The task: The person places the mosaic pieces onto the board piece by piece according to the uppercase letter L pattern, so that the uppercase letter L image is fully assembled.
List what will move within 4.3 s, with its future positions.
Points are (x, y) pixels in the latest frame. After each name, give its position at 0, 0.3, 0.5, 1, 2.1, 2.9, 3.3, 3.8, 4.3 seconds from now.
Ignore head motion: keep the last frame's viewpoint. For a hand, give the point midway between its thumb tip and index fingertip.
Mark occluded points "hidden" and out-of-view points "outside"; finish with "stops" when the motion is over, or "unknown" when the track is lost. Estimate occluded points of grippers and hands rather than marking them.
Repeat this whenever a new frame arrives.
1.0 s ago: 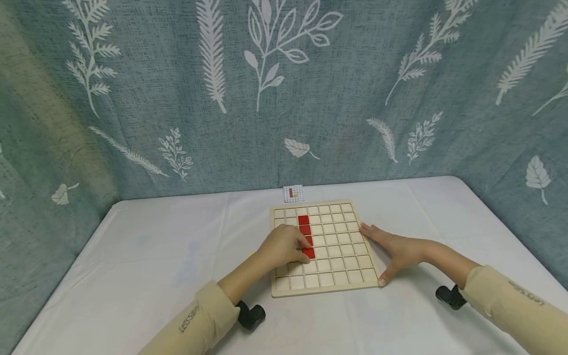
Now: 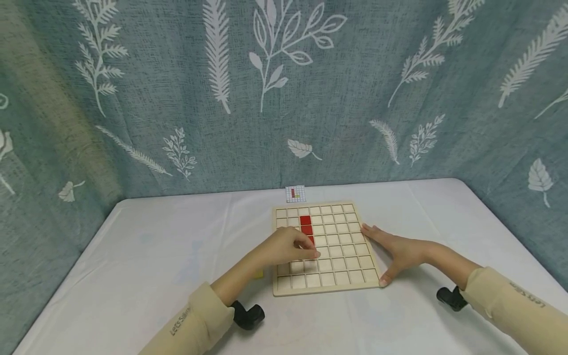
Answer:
left hand: (305, 253) (302, 257) (295, 262) (261, 262) (245, 263) (243, 256) stops

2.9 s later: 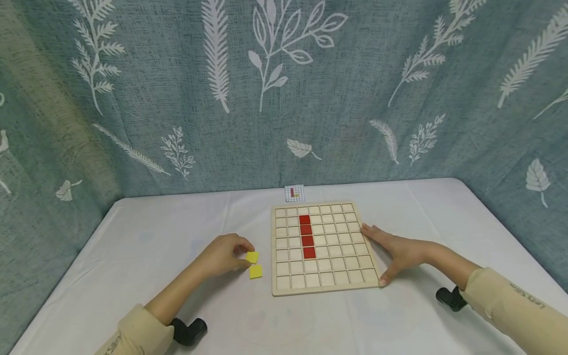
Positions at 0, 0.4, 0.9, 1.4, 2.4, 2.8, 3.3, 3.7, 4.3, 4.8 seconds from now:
yellow square mosaic tile: (252, 257) (250, 257) (250, 258) (250, 258) (248, 258) (246, 256) (252, 249) (261, 244) (275, 243) (287, 244)
left hand: (242, 256) (241, 257) (241, 257) (243, 257) (242, 257) (240, 255) (245, 250) (254, 245) (268, 243) (279, 244)

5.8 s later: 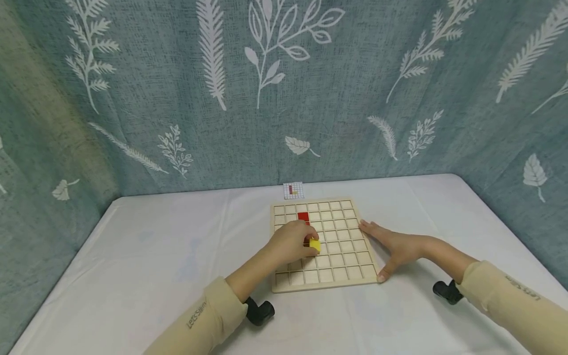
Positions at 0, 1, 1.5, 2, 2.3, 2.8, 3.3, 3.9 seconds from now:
left hand: (307, 246) (313, 249) (312, 248) (313, 249) (316, 256) (299, 258) (261, 248) (246, 258)

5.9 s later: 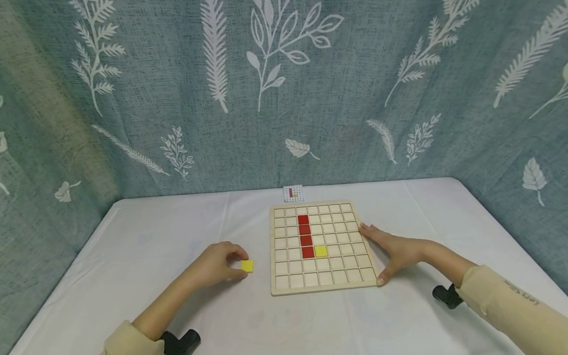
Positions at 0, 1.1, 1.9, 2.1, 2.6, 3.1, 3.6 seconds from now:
yellow square mosaic tile: (247, 266) (245, 262) (269, 253) (278, 247) (302, 242) (318, 240) (330, 247)
left hand: (238, 266) (237, 262) (259, 251) (269, 247) (291, 242) (306, 240) (319, 246)

